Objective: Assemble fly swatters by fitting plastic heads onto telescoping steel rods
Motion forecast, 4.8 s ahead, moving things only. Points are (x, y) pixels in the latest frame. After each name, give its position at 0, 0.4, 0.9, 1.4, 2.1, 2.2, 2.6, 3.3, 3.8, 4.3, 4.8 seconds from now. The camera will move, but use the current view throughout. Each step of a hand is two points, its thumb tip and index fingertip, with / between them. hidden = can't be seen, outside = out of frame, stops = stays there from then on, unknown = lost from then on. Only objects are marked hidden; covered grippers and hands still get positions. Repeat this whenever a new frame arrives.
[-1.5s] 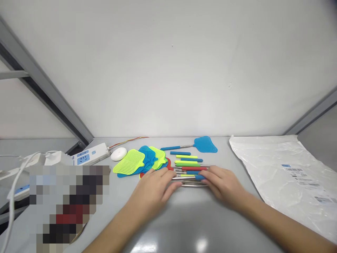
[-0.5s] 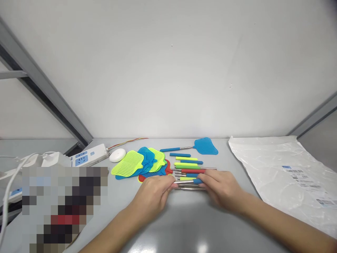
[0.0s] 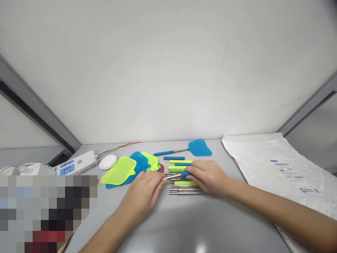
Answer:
telescoping steel rod with blue grip: (183, 175) (185, 174) (186, 180) (188, 180) (193, 213) (194, 213) (191, 215) stops
left hand: (164, 183)/(166, 181) (164, 184)/(167, 181) (162, 186)/(167, 190) (169, 188)/(170, 189) (173, 226)/(176, 222) (173, 226)/(176, 219) (155, 248)/(151, 213) outside/(139, 210) (153, 251)/(139, 210) unknown
right hand: (189, 177)/(187, 173) (201, 179)/(202, 174) (201, 183)/(204, 184) (203, 182)/(203, 181) (219, 224)/(210, 215) (219, 224)/(209, 214) (229, 223)/(231, 195) unknown

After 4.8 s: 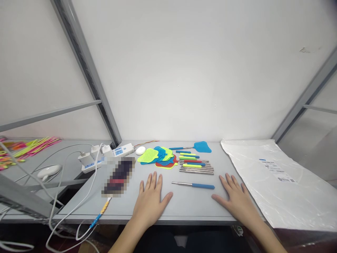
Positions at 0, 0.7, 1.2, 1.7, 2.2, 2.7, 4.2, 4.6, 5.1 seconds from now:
telescoping steel rod with blue grip: (193, 185) (191, 186) (190, 182) (207, 170) (205, 161) (203, 164) (201, 176) (202, 173) (207, 163)
blue mesh swatter head: (160, 154) (160, 154) (161, 157) (175, 169) (173, 185) (171, 185) (163, 187) (166, 178) (175, 154)
neon green mesh swatter head: (148, 155) (140, 157) (142, 155) (146, 163) stops
left hand: (170, 193)/(162, 175) (157, 151)/(162, 151) (163, 154)/(164, 157) (177, 146)/(178, 148) (186, 160)/(185, 168) (183, 163)/(182, 168) (191, 182)/(183, 172) (168, 143)/(170, 145) (162, 147)/(163, 152)
right hand: (215, 194)/(220, 176) (189, 186)/(189, 182) (185, 179)/(186, 180) (200, 167)/(197, 164) (201, 159)/(198, 159) (199, 161)/(199, 160) (190, 176)/(195, 175) (193, 171)/(194, 170) (200, 159)/(199, 159)

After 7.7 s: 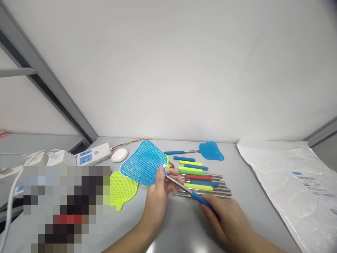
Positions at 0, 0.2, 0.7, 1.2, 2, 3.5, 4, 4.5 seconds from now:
telescoping steel rod with blue grip: (194, 195) (195, 191) (193, 193) (195, 193) (198, 180) (193, 184) (188, 187) (185, 177)
blue mesh swatter head: (145, 164) (145, 161) (145, 163) (145, 166) (123, 165) (95, 185) (69, 198) (63, 178)
left hand: (163, 169)/(177, 173) (163, 166)/(178, 170) (166, 169)/(183, 181) (171, 173)/(187, 181) (158, 169)/(172, 174) (179, 176)/(179, 198) (183, 180)/(185, 199) (173, 167)/(173, 187)
right hand: (207, 207)/(197, 200) (205, 202)/(197, 197) (204, 204)/(198, 198) (208, 203)/(202, 198) (217, 186)/(214, 186) (218, 188)/(221, 189) (216, 188)/(220, 189) (224, 181)/(231, 183)

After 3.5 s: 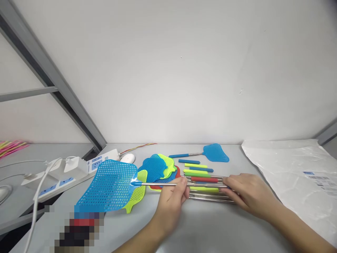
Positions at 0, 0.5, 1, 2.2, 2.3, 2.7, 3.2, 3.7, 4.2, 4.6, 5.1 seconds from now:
telescoping steel rod with blue grip: (199, 185) (194, 187) (190, 177) (181, 184) (181, 180) (209, 163) (211, 179) (211, 173) (208, 165) (211, 169) (214, 177)
blue mesh swatter head: (108, 186) (87, 197) (82, 179) (47, 191) (46, 187) (107, 160) (104, 182) (104, 176) (106, 163) (110, 175) (105, 178)
left hand: (185, 177)/(185, 198) (189, 180)/(191, 199) (179, 168)/(179, 187) (186, 173)/(185, 195) (182, 170)/(182, 192) (164, 156)/(172, 172) (177, 170)/(187, 189) (171, 165)/(174, 187) (157, 162)/(165, 180) (179, 173)/(176, 169) (185, 179)/(172, 181)
right hand: (224, 188)/(227, 189) (222, 188)/(225, 189) (230, 181)/(237, 184) (223, 183)/(230, 187) (226, 180)/(233, 185) (245, 166)/(261, 173) (231, 177)/(239, 185) (233, 171)/(244, 179) (241, 163)/(253, 172) (245, 162)/(258, 173) (234, 172)/(247, 181)

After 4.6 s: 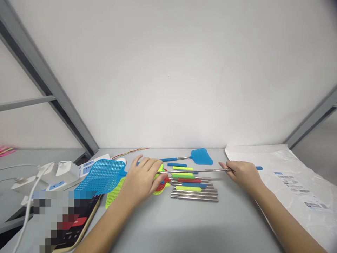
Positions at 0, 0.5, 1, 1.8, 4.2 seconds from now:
telescoping steel rod with blue grip: (194, 171) (195, 178) (199, 176) (177, 170) (199, 195)
blue mesh swatter head: (102, 177) (97, 180) (96, 180) (75, 165) (62, 143)
left hand: (164, 175)/(163, 171) (170, 180)/(160, 183) (163, 179)/(153, 182) (190, 175)/(178, 177) (125, 161)/(127, 158)
right hand: (223, 164)/(234, 173) (213, 173)/(223, 181) (227, 171)/(237, 179) (221, 168)/(228, 177) (261, 225)/(260, 218)

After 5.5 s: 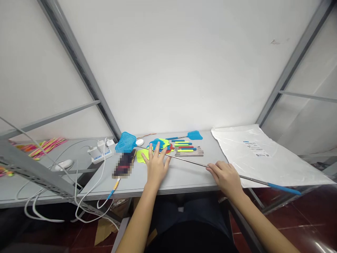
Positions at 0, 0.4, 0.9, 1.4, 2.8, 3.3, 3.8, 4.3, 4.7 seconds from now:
telescoping steel rod with blue grip: (211, 167) (213, 162) (218, 155) (225, 155) (233, 154) (231, 155) (223, 160) (211, 163) (211, 163)
blue mesh swatter head: (126, 143) (115, 153) (127, 157) (142, 156) (159, 160) (163, 162) (153, 158) (136, 156) (140, 157)
left hand: (169, 157)/(169, 149) (168, 157)/(169, 157) (173, 155)/(171, 155) (177, 157)/(173, 160) (156, 155)/(153, 154) (159, 156)/(155, 154) (159, 155)/(165, 156) (145, 151)/(150, 155) (148, 153)/(154, 158)
right hand: (210, 168)/(209, 167) (209, 164)/(208, 159) (201, 156)/(206, 155) (202, 156)/(208, 157) (208, 157)/(212, 157) (202, 159)/(207, 159) (196, 161)/(197, 159) (199, 163)/(203, 165) (190, 163)/(196, 165)

